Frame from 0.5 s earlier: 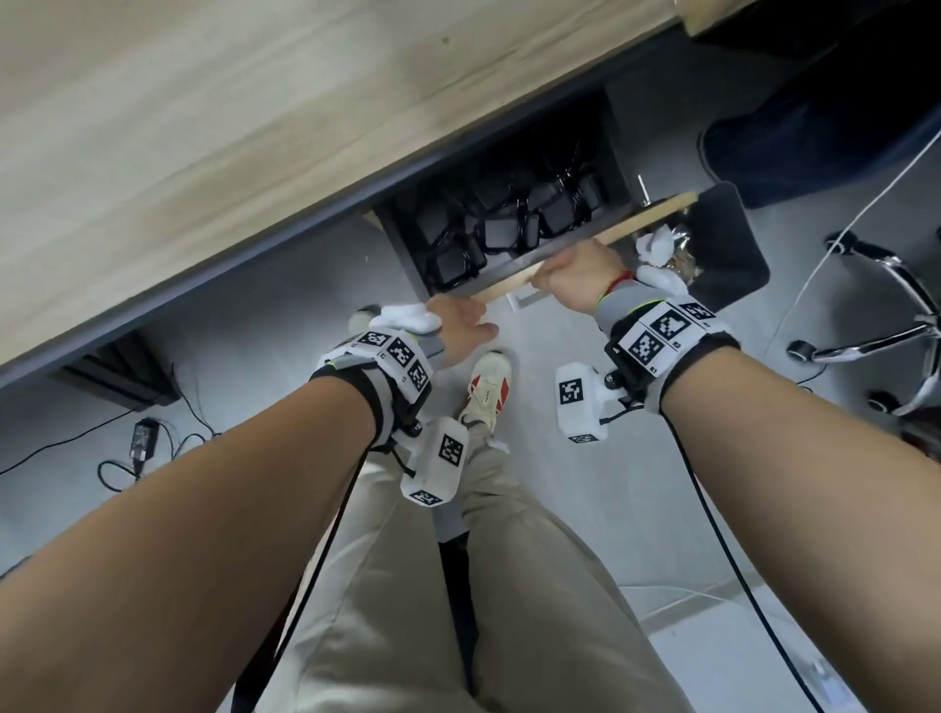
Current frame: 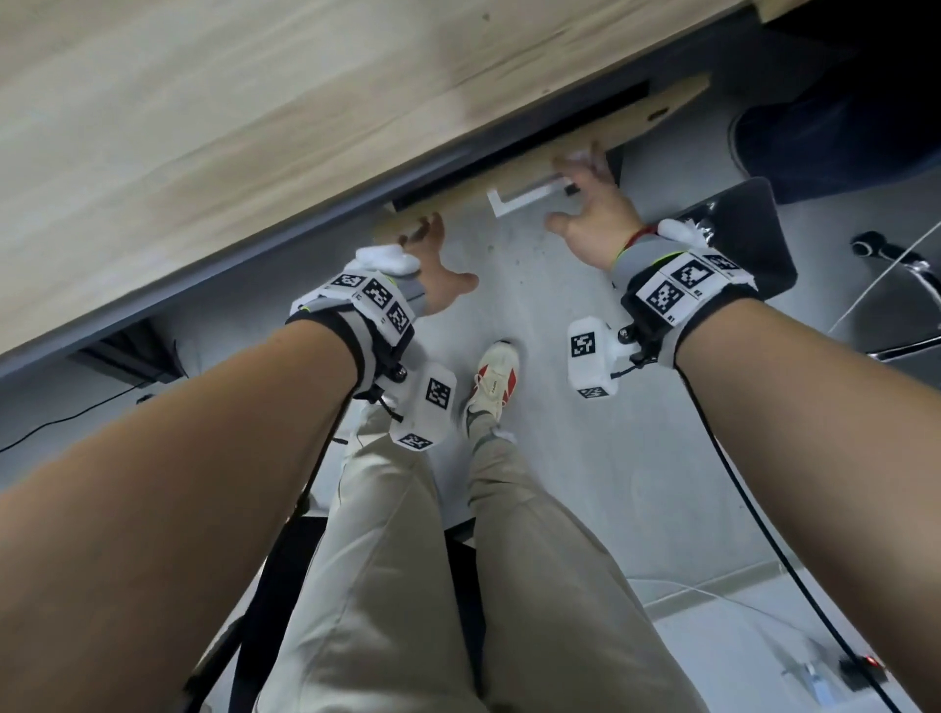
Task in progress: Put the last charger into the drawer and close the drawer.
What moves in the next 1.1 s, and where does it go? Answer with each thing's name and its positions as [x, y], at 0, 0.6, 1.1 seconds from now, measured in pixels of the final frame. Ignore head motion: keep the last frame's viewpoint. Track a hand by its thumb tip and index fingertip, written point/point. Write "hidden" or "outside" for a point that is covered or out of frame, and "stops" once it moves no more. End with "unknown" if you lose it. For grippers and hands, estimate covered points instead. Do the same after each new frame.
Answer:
wood-front drawer with white handle: [538, 166] [504, 171] [502, 170]
left hand: [471, 275]/[428, 211] [462, 244]/[416, 182] [486, 255]/[469, 227]
right hand: [552, 212]/[555, 154] [551, 168]/[575, 120] [541, 202]/[557, 154]

